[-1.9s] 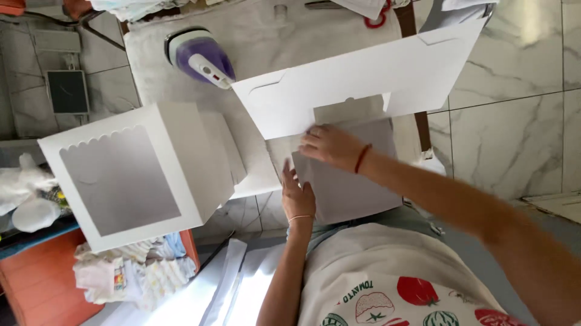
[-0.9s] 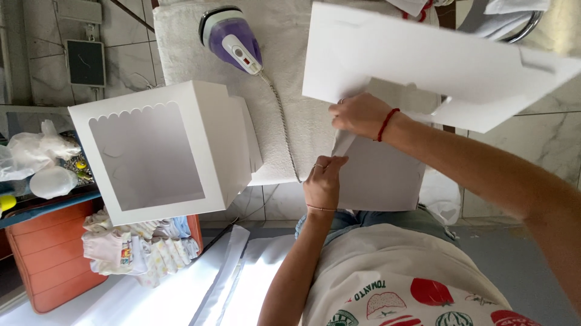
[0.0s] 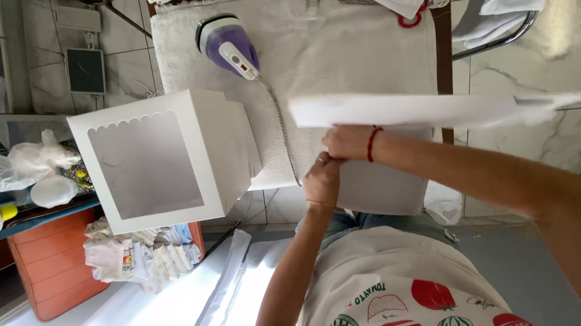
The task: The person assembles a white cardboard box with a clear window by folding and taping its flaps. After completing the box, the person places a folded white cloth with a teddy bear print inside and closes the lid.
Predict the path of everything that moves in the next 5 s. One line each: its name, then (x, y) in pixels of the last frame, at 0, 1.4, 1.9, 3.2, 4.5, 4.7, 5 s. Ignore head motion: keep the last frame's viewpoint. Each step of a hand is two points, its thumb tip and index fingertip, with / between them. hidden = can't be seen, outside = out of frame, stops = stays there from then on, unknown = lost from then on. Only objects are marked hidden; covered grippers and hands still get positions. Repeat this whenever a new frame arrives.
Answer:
white cardboard box with clear window: (386, 136) (372, 84) (368, 98) (364, 97) (367, 100) (364, 104) (375, 99)
left hand: (336, 160)/(345, 165) (391, 103)/(385, 86) (361, 163)/(368, 161) (378, 151)/(344, 117) (343, 181)/(348, 165) (341, 181)/(345, 165) (330, 140)/(338, 131)
right hand: (336, 142)/(344, 148) (441, 105)/(453, 94) (441, 121)/(449, 104) (370, 159)/(365, 129) (387, 184)/(386, 162) (383, 172)/(382, 164) (385, 129)/(386, 124)

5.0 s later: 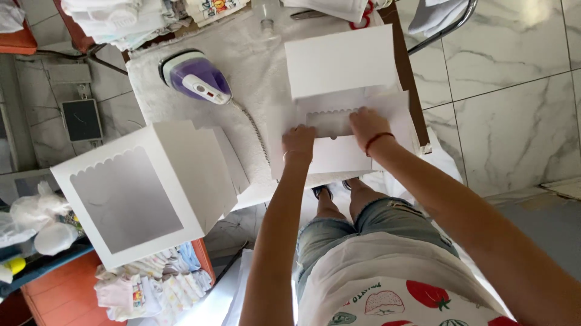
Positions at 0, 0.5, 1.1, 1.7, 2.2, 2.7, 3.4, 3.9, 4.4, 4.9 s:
white cardboard box with clear window: (340, 104) (342, 112) (337, 108) (337, 109) (338, 105) (344, 110) (368, 117) (369, 119) (365, 114) (363, 110)
left hand: (306, 149)/(312, 139) (389, 152)/(375, 143) (362, 151)/(354, 137) (377, 149)/(377, 128) (278, 157)/(286, 134) (280, 153)/(282, 141) (353, 160)/(358, 153) (350, 170)/(365, 169) (355, 170)/(357, 169) (355, 168)/(353, 167)
right hand: (356, 130)/(356, 125) (371, 188)/(388, 188) (382, 190)/(388, 182) (383, 154)/(384, 160) (319, 171)/(338, 176) (307, 198)/(311, 196) (360, 197)/(372, 197) (370, 196)/(379, 200) (348, 178)/(360, 188) (351, 180)/(363, 178)

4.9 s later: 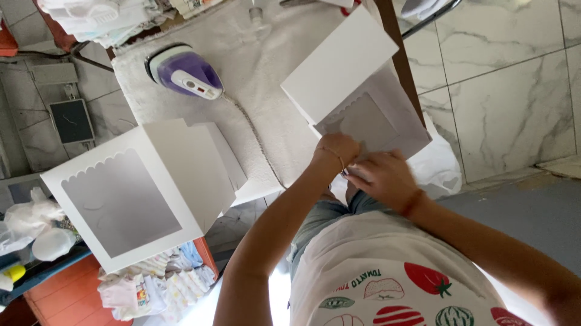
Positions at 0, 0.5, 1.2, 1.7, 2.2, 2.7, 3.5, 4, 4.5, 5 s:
white cardboard box with clear window: (359, 101) (340, 102) (328, 124) (335, 128) (330, 130) (327, 131) (342, 121) (283, 142) (313, 123) (298, 117)
left hand: (353, 160)/(351, 159) (391, 165)/(401, 156) (297, 149)/(238, 109) (303, 172)/(313, 167) (284, 170)/(296, 161) (300, 181)/(300, 167) (314, 168)/(291, 142) (290, 223)/(246, 195) (295, 172)/(294, 138) (304, 156)/(285, 119)
right hand: (350, 173)/(362, 171) (409, 152)/(442, 94) (395, 120)/(349, 89) (382, 175)/(371, 171) (365, 175)/(354, 171) (366, 178)/(351, 174) (383, 156)/(382, 144) (335, 127)/(333, 120) (371, 130)/(376, 109) (342, 132)/(358, 96)

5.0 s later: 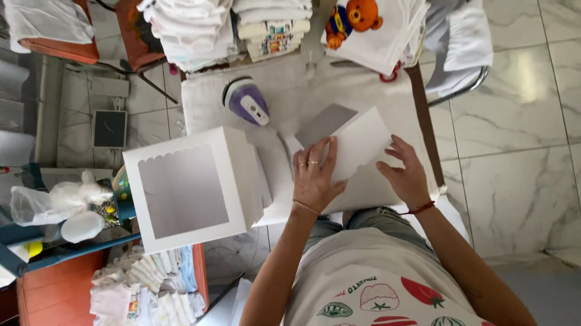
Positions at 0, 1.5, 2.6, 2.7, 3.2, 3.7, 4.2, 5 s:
white cardboard box with clear window: (343, 143) (366, 126) (357, 136) (358, 140) (363, 130) (347, 137) (350, 138) (322, 112)
white cloth with teddy bear print: (368, 27) (368, 27) (368, 27) (368, 27) (368, 27) (368, 27) (367, 6) (390, 172)
left hand: (341, 177)/(337, 140) (363, 135)/(333, 97) (303, 93)/(305, 73) (310, 63)/(293, 83) (322, 126)/(303, 103) (310, 161)/(298, 151) (322, 171)/(317, 159) (315, 170)/(323, 163)
right hand: (378, 163)/(395, 137) (410, 157)/(436, 104) (385, 63)/(385, 70) (389, 58)/(389, 65) (394, 45)/(393, 58) (394, 38)/(391, 57) (376, 22)/(378, 19) (443, 76)/(444, 64)

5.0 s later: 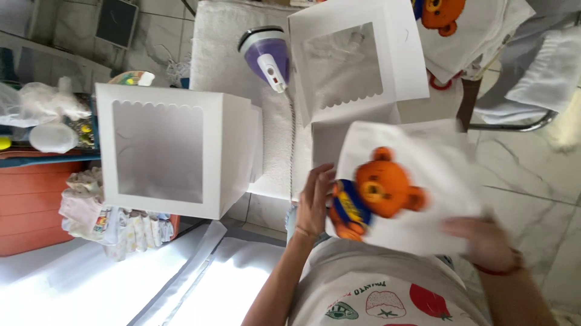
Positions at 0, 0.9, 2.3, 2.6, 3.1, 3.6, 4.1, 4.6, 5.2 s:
white cardboard box with clear window: (354, 104) (366, 118) (366, 118) (366, 118) (366, 118) (367, 119) (370, 115) (375, 116) (419, 55)
white cloth with teddy bear print: (399, 188) (359, 172) (362, 158) (358, 159) (363, 162) (357, 163) (358, 162) (361, 159) (543, 207)
left hand: (323, 176)/(334, 169) (331, 188)/(329, 158) (335, 167)/(330, 138) (338, 176)/(332, 154) (319, 176)/(311, 170) (322, 163)/(315, 149) (318, 159)/(314, 145) (322, 151)/(318, 141) (344, 102)/(340, 89)
right hand: (507, 104)/(516, 89) (380, 178)/(392, 151) (386, 174)/(384, 130) (380, 178)/(376, 151) (411, 168)/(404, 154) (367, 147)/(390, 139) (362, 161)/(380, 156) (369, 163)/(381, 143) (572, 223)/(560, 161)

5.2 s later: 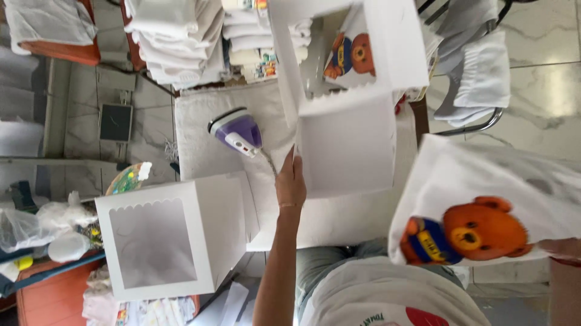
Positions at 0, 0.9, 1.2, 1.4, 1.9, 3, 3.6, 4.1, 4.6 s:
white cardboard box with clear window: (345, 104) (362, 63) stops
white cloth with teddy bear print: (481, 208) (353, 183) (353, 185) (351, 185) (347, 181) (354, 204) (351, 188) (355, 196) (332, 207)
left hand: (298, 155)/(295, 144) (312, 178)/(303, 174) (338, 178)/(321, 173) (333, 188)/(325, 180) (332, 168)/(318, 167) (333, 181)/(321, 181) (363, 180)/(361, 176) (364, 177)/(357, 175) (260, 204)/(257, 208)
right hand: (511, 216)/(488, 161) (395, 180)/(399, 168) (366, 178)/(370, 158) (370, 175)/(374, 168) (360, 168)/(373, 151) (368, 170)/(384, 165) (384, 191)/(392, 183) (369, 245)/(378, 240) (342, 283)/(343, 283)

